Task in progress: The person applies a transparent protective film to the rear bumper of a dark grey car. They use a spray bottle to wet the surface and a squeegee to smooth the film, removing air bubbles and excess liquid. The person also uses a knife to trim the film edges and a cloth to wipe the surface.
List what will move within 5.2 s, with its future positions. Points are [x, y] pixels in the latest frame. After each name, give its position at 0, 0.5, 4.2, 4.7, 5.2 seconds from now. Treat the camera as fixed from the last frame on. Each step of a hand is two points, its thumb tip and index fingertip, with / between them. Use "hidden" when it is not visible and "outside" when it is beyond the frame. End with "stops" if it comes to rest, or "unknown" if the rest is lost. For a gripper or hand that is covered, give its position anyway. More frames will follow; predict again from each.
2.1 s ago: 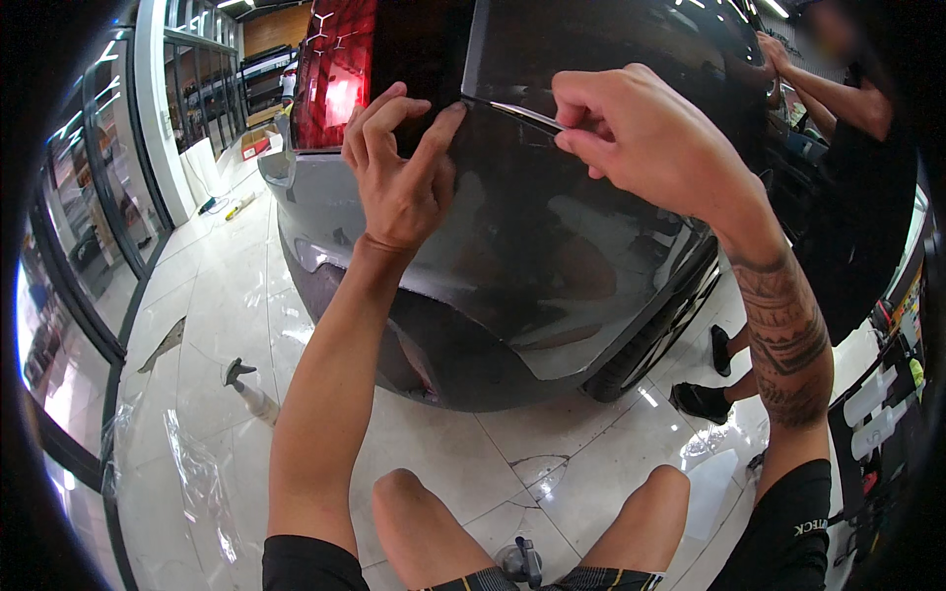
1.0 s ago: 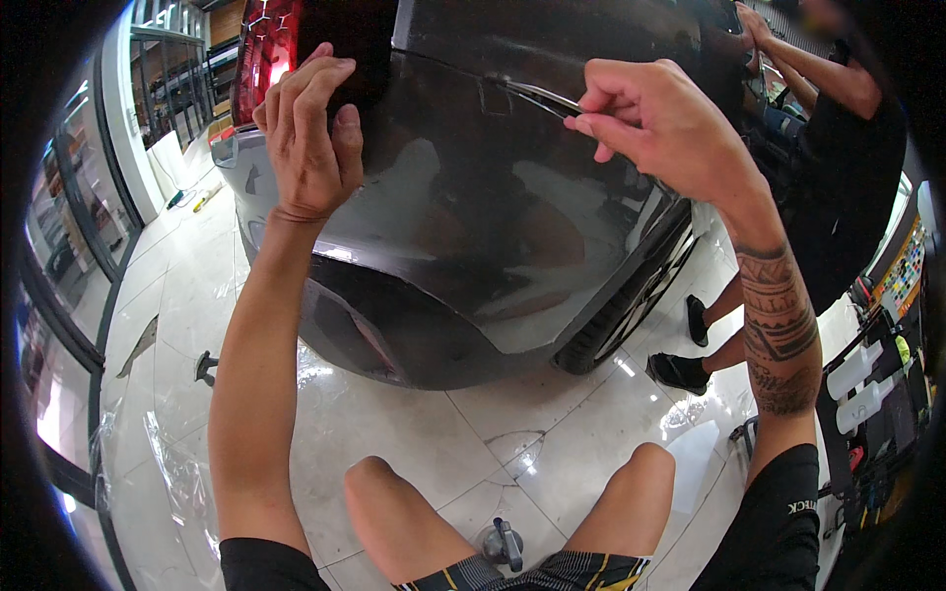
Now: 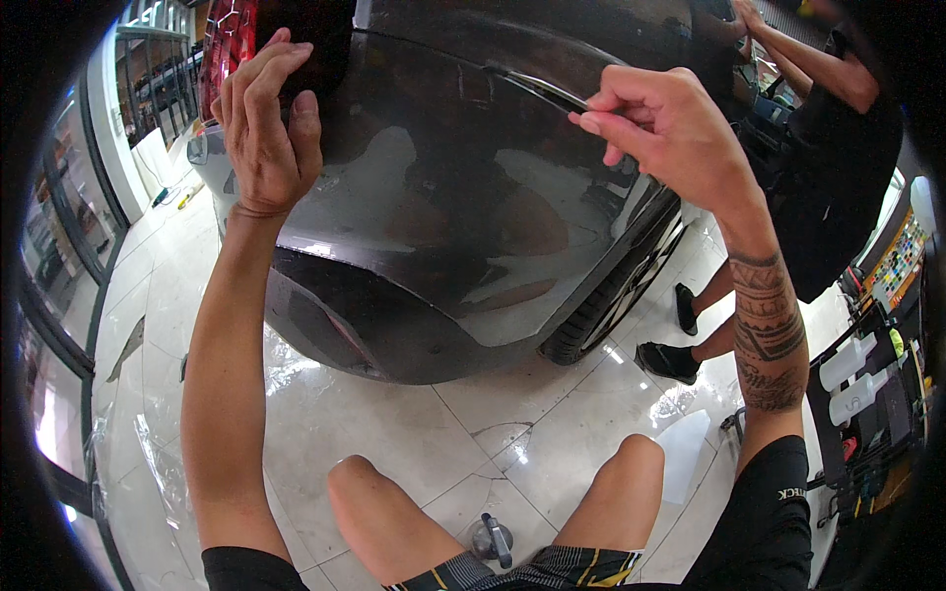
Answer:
slim metal knife: [550, 93] [576, 112] [676, 197] [681, 201] [685, 203]
right hand: [585, 114]/[607, 126] [611, 136]/[636, 147] [682, 212]/[685, 212] [689, 217]/[692, 220] [695, 217]/[702, 219]

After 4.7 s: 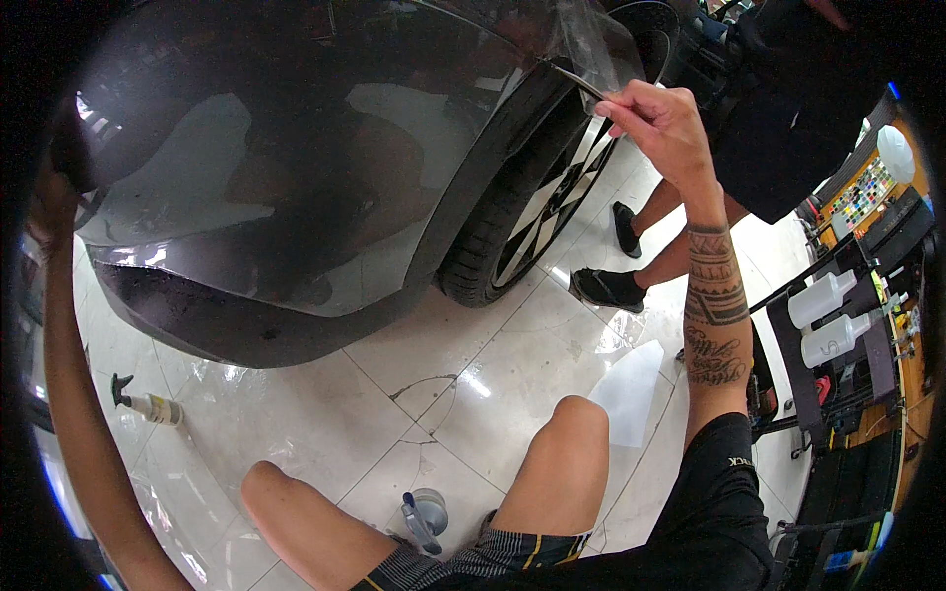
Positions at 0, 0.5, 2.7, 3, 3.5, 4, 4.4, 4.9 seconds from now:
slim metal knife: [585, 86] [590, 86] [643, 190] [504, 378] [306, 583] hidden hidden hidden
clear film offcut: [594, 44] [594, 44] hidden outside hidden hidden hidden hidden
right hand: [600, 106]/[607, 111] [609, 105]/[622, 108] [650, 211]/[656, 234] [485, 346]/[471, 332] [338, 576]/[339, 574] outside outside outside

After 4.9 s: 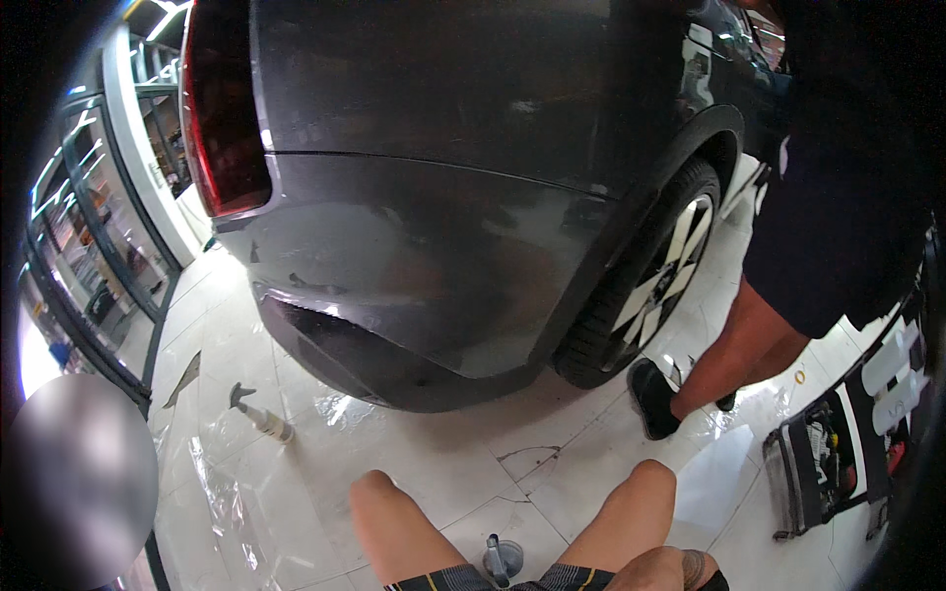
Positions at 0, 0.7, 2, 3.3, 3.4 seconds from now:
black squeegee: hidden [397, 532] [252, 69] [336, 252] [365, 232]
left hand: outside [395, 542]/[380, 499] [313, 432]/[297, 409] [310, 429]/[315, 421] [319, 429]/[323, 421]
right hand: outside [443, 575]/[428, 533] [261, 95]/[249, 64] [424, 151]/[449, 137] [442, 181]/[462, 166]

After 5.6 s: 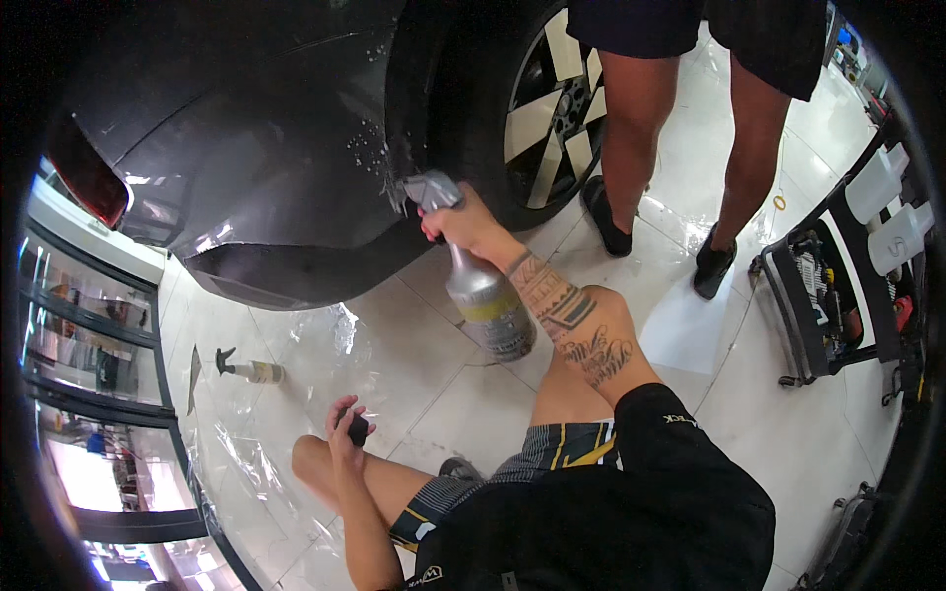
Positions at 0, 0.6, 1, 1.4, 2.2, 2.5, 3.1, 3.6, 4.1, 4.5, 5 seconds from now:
black squeegee: [358, 430] [362, 438] [343, 437] [306, 417] [296, 414] [289, 420] [284, 416] [291, 426] [308, 434] [313, 443] [324, 439]
large grey spray bottle with yellow label: [485, 293] [488, 307] [490, 152] [460, 149] [215, 272] [173, 302] [176, 303] [429, 303] [463, 307] [446, 260] [464, 284]
left hand: [351, 412]/[350, 399] [359, 421]/[359, 409] [342, 421]/[341, 408] [317, 407]/[317, 392] [310, 409]/[309, 397] [302, 415]/[297, 403] [292, 414]/[289, 402] [303, 427]/[301, 413] [317, 434]/[317, 420] [322, 445]/[322, 429] [330, 445]/[332, 424]
right hand: [429, 217]/[422, 208] [429, 248]/[425, 237] [437, 64]/[422, 58] [421, 57]/[410, 51] [192, 151]/[187, 152] [133, 187]/[134, 191] [130, 199]/[129, 189] [428, 234]/[426, 187] [444, 251]/[428, 237] [431, 205]/[413, 189] [416, 223]/[414, 216]

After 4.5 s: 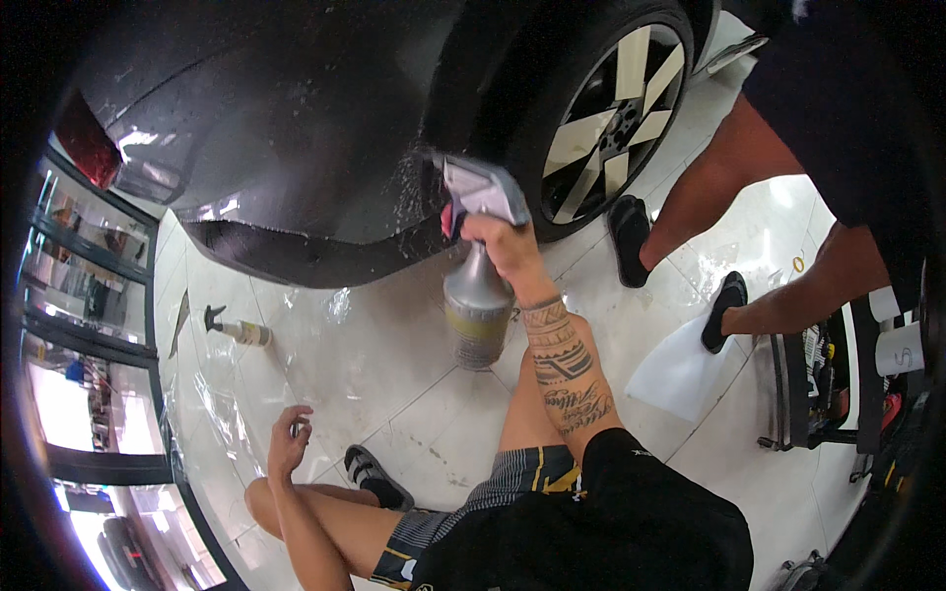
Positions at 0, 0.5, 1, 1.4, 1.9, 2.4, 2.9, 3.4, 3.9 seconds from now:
black squeegee: [297, 427] [309, 425] [301, 427] [290, 412] [314, 470] [205, 520] [170, 478] [144, 428] [97, 384]
large grey spray bottle with yellow label: [477, 295] [486, 317] [422, 370] [312, 358] [211, 351] [211, 333] [191, 302] [176, 277] [162, 336]
left hand: [306, 430]/[308, 414] [315, 432]/[320, 411] [308, 432]/[312, 412] [290, 422]/[297, 406] [317, 476]/[324, 461] [199, 512]/[213, 504] [166, 469]/[180, 466] [143, 413]/[155, 414] [99, 365]/[109, 377]
right hand: [469, 221]/[450, 197] [447, 234]/[445, 225] [419, 304]/[411, 275] [301, 294]/[303, 260] [203, 269]/[211, 246] [208, 261]/[214, 246] [195, 249]/[204, 238] [186, 230]/[191, 224] [181, 275]/[189, 276]

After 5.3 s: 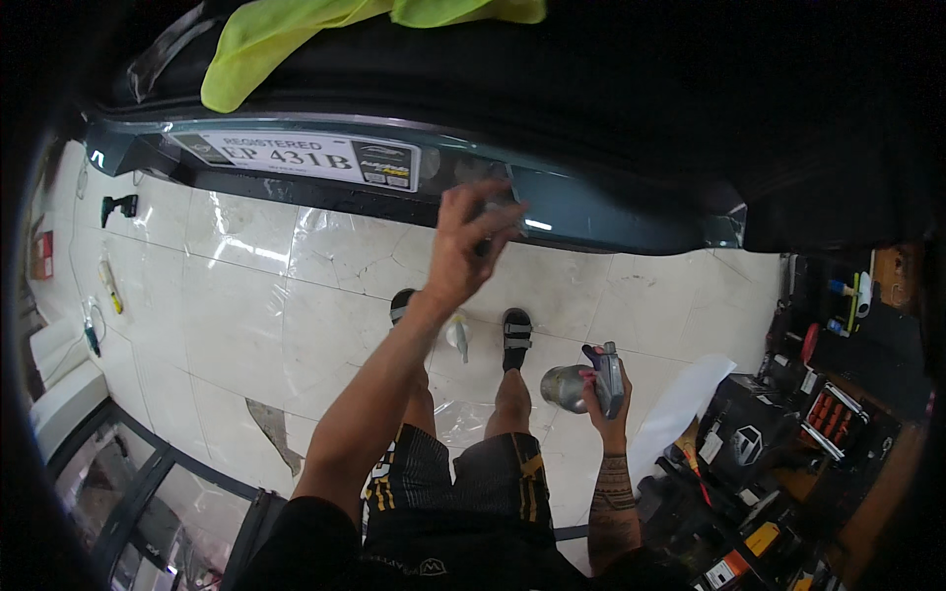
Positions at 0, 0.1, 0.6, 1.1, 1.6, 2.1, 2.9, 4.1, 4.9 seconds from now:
black squeegee: [485, 233] [488, 232] [489, 205] [457, 195] [501, 211] [359, 398] [565, 366] [686, 262] [679, 264]
large grey spray bottle with yellow label: [573, 387] [557, 390] [508, 395] [518, 431] [557, 388] [517, 358] [572, 373] stops
left hand: [508, 232]/[523, 208] [515, 232]/[526, 216] [505, 229]/[513, 221] [466, 208]/[481, 181] [509, 222]/[517, 209] [346, 352]/[373, 370] [550, 379]/[573, 344] [529, 113]/[550, 90] [524, 115]/[550, 91]
right hand: [584, 383]/[595, 357] [572, 384]/[584, 358] [513, 398]/[526, 371] [524, 434]/[539, 405] [565, 394]/[583, 359] [514, 378]/[527, 368] [565, 363]/[566, 338] [698, 262]/[698, 252] [693, 264]/[690, 254]

